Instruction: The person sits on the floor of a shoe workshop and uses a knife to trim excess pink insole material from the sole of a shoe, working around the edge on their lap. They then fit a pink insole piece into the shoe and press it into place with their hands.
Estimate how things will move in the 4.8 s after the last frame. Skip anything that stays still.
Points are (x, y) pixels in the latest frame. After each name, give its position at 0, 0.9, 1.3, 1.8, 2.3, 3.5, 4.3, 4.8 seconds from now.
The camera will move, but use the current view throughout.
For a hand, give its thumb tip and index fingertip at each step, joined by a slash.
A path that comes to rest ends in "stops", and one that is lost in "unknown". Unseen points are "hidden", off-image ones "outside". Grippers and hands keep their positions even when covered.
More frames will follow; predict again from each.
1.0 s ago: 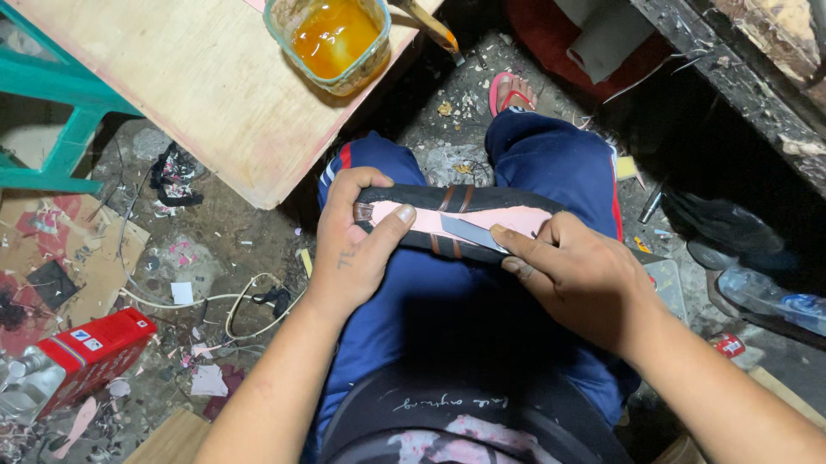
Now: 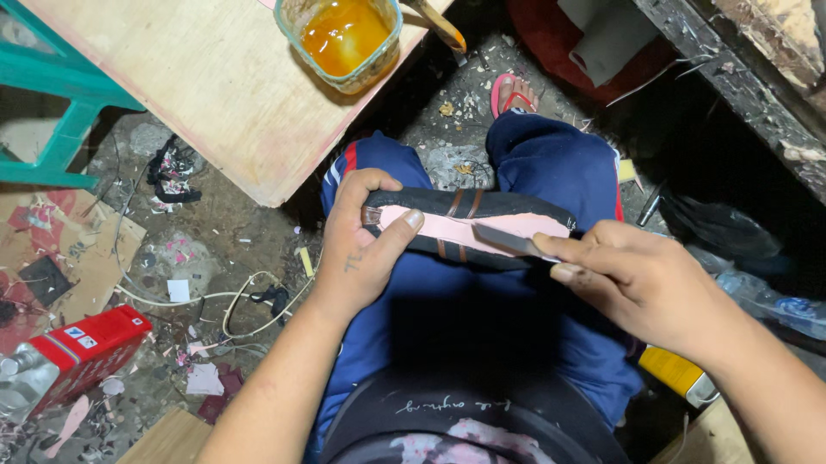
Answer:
black shoe with pink insole and brown stripes: (467, 228) (445, 260) (457, 273) (458, 274) (458, 277) (456, 274) (466, 252) (491, 233)
red-handled utility knife: (549, 251) (574, 245) (491, 275) (481, 290) (483, 298) (510, 314) (652, 277) (628, 277)
left hand: (414, 219)/(395, 188) (388, 192)/(398, 183) (416, 187)/(429, 194) (416, 187)/(429, 194) (419, 192)/(432, 196) (420, 196)/(434, 200) (381, 190)/(397, 184) (453, 256)/(434, 207)
right hand: (563, 287)/(533, 238) (582, 257)/(565, 251) (504, 267)/(495, 249) (489, 273)/(476, 250) (488, 286)/(473, 259) (498, 303)/(489, 277) (639, 263)/(642, 231) (592, 263)/(620, 231)

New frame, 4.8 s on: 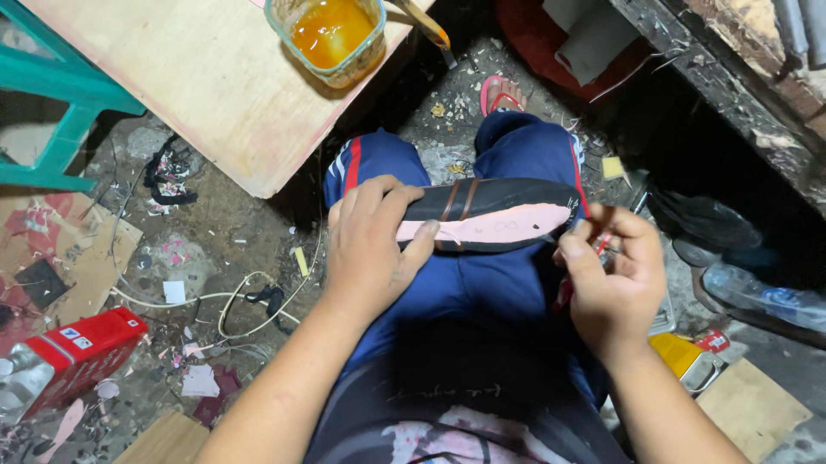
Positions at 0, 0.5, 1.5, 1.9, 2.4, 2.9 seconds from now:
black shoe with pink insole and brown stripes: (475, 217) (483, 203) (474, 207) (468, 196) (464, 201) (474, 200)
red-handled utility knife: (599, 247) (678, 155) hidden hidden outside outside
left hand: (439, 240)/(420, 193) (442, 242)/(435, 173) (455, 222)/(432, 174) (450, 215)/(425, 176) (421, 214)/(392, 167) (393, 205)/(392, 174)
right hand: (573, 245)/(598, 214) (642, 198)/(686, 148) (484, 233)/(499, 166) (465, 227)/(488, 172) (478, 224)/(493, 166) (594, 186)/(573, 178)

